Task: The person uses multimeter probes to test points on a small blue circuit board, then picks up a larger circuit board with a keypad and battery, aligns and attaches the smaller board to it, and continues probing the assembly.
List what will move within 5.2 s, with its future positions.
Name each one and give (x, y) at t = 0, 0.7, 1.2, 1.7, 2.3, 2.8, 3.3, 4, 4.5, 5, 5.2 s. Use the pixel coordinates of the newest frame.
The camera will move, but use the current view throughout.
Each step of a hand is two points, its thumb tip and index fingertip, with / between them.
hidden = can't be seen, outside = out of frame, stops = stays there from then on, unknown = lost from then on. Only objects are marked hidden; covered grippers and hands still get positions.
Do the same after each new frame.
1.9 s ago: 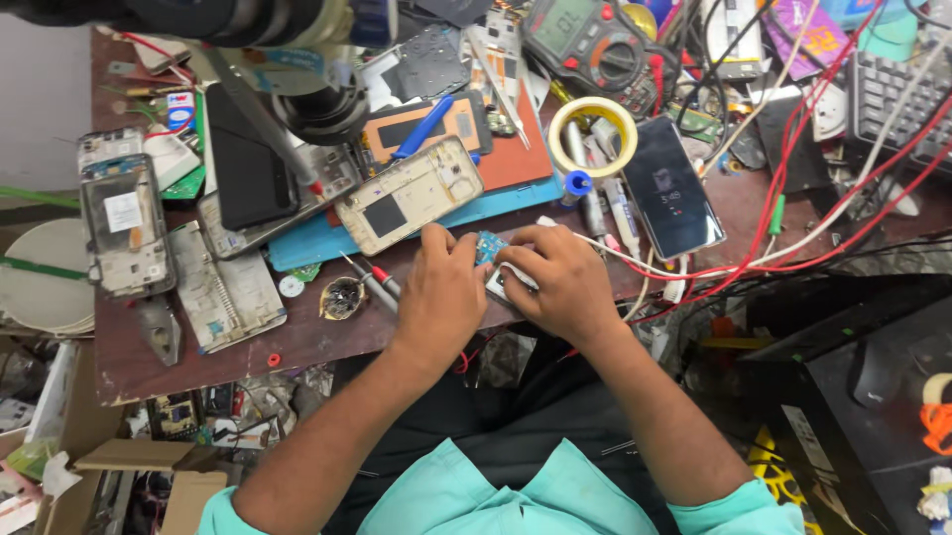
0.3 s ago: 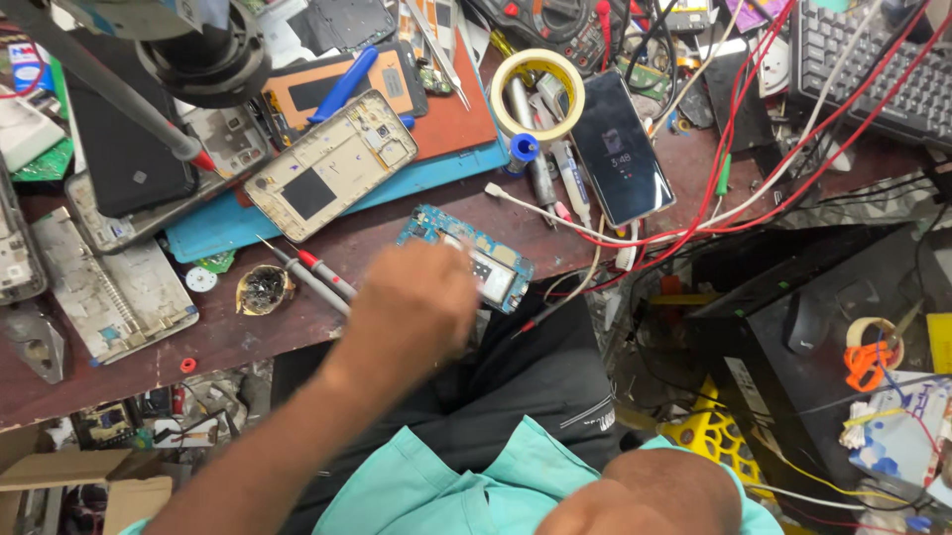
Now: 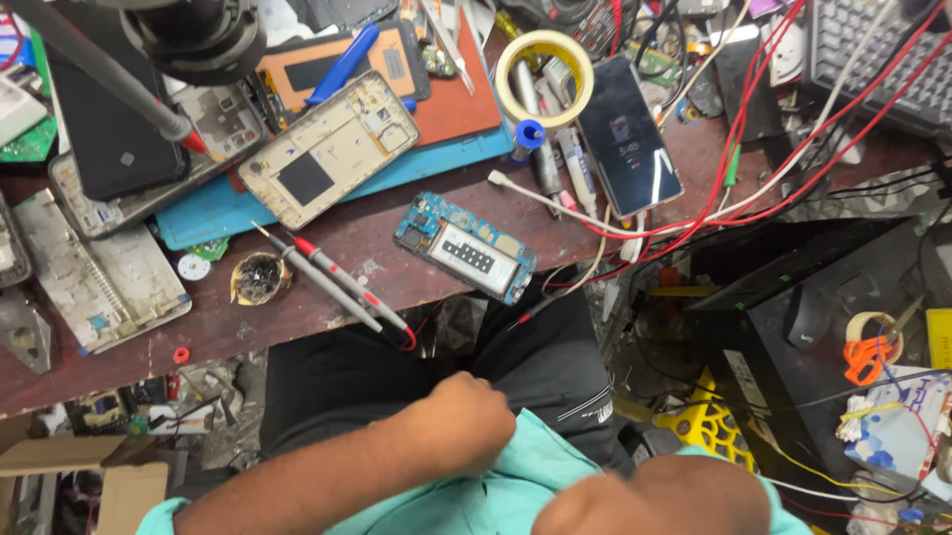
grey multimeter probe with red tip and red lead: (347, 281) (347, 281) (351, 276) (355, 274) (394, 309) (444, 400) (497, 382) (517, 256) (516, 252) (502, 248) (500, 246)
grey multimeter probe with black lead: (330, 287) (330, 287) (333, 273) (334, 270) (371, 298) (424, 380) (372, 382) (354, 246) (352, 245) (344, 241) (345, 240)
left hand: (492, 448)/(489, 431) (410, 379)/(413, 361) (366, 304)/(380, 267) (381, 311)/(393, 277) (424, 349)/(433, 331) (463, 440)/(458, 426) (423, 394)/(387, 356) (400, 237)/(393, 229) (396, 249)/(392, 237) (389, 253)/(384, 240) (390, 255)/(384, 241)
right hand: outside (526, 338)/(523, 328) (561, 157)/(564, 147) outside outside (453, 361)/(420, 329) (451, 331)/(477, 330) (473, 222)/(471, 211) (477, 229)/(487, 207) stops

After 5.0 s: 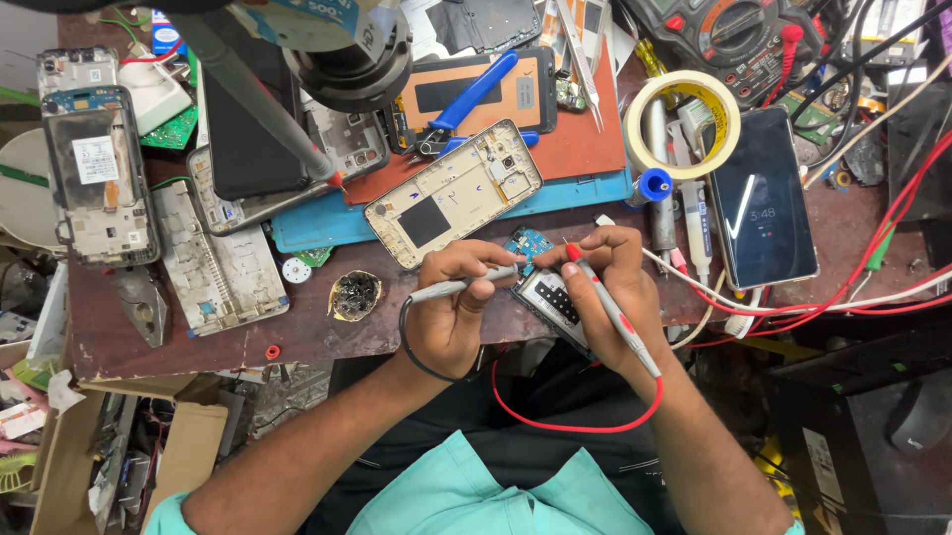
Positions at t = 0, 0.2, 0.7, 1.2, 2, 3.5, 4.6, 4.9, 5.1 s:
grey multimeter probe with red tip and red lead: (613, 311) (610, 311) (615, 311) (620, 312) (616, 313) (609, 310) (589, 304) stops
right hand: (572, 268)/(590, 246) (571, 268)/(591, 246) (577, 266)/(598, 243) (579, 268)/(599, 242) (573, 267)/(595, 242) (557, 263)/(576, 252) (537, 267)/(570, 240) stops

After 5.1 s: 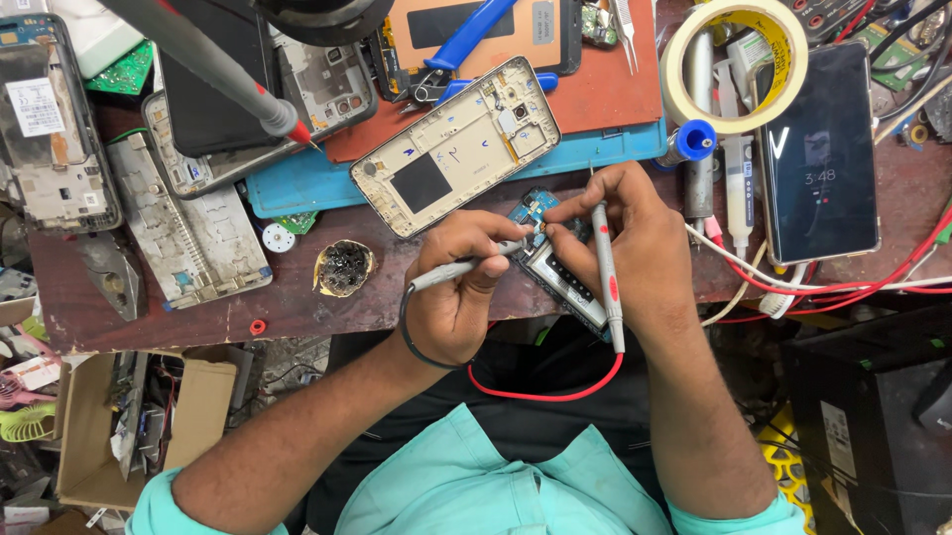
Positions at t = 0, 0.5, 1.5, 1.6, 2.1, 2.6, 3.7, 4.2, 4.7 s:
grey multimeter probe with red tip and red lead: (607, 273) (608, 276) (600, 271) (601, 271) (602, 272) (644, 272) (656, 271) (655, 271) (643, 278)
grey multimeter probe with black lead: (458, 267) (462, 284) (473, 306) (473, 307) (475, 309) (476, 303) (488, 290) stops
left hand: (503, 262)/(491, 247) (514, 270)/(499, 255) (525, 290)/(511, 274) (525, 289)/(512, 275) (524, 287)/(513, 273) (525, 277)/(514, 270) (529, 270)/(522, 264) stops
right hand: (550, 229)/(591, 201) (551, 231)/(589, 203) (551, 228)/(590, 202) (552, 228)/(590, 202) (552, 228)/(588, 203) (583, 219)/(596, 199) (573, 244)/(580, 228) (574, 243)/(580, 229) (567, 246)/(580, 233)

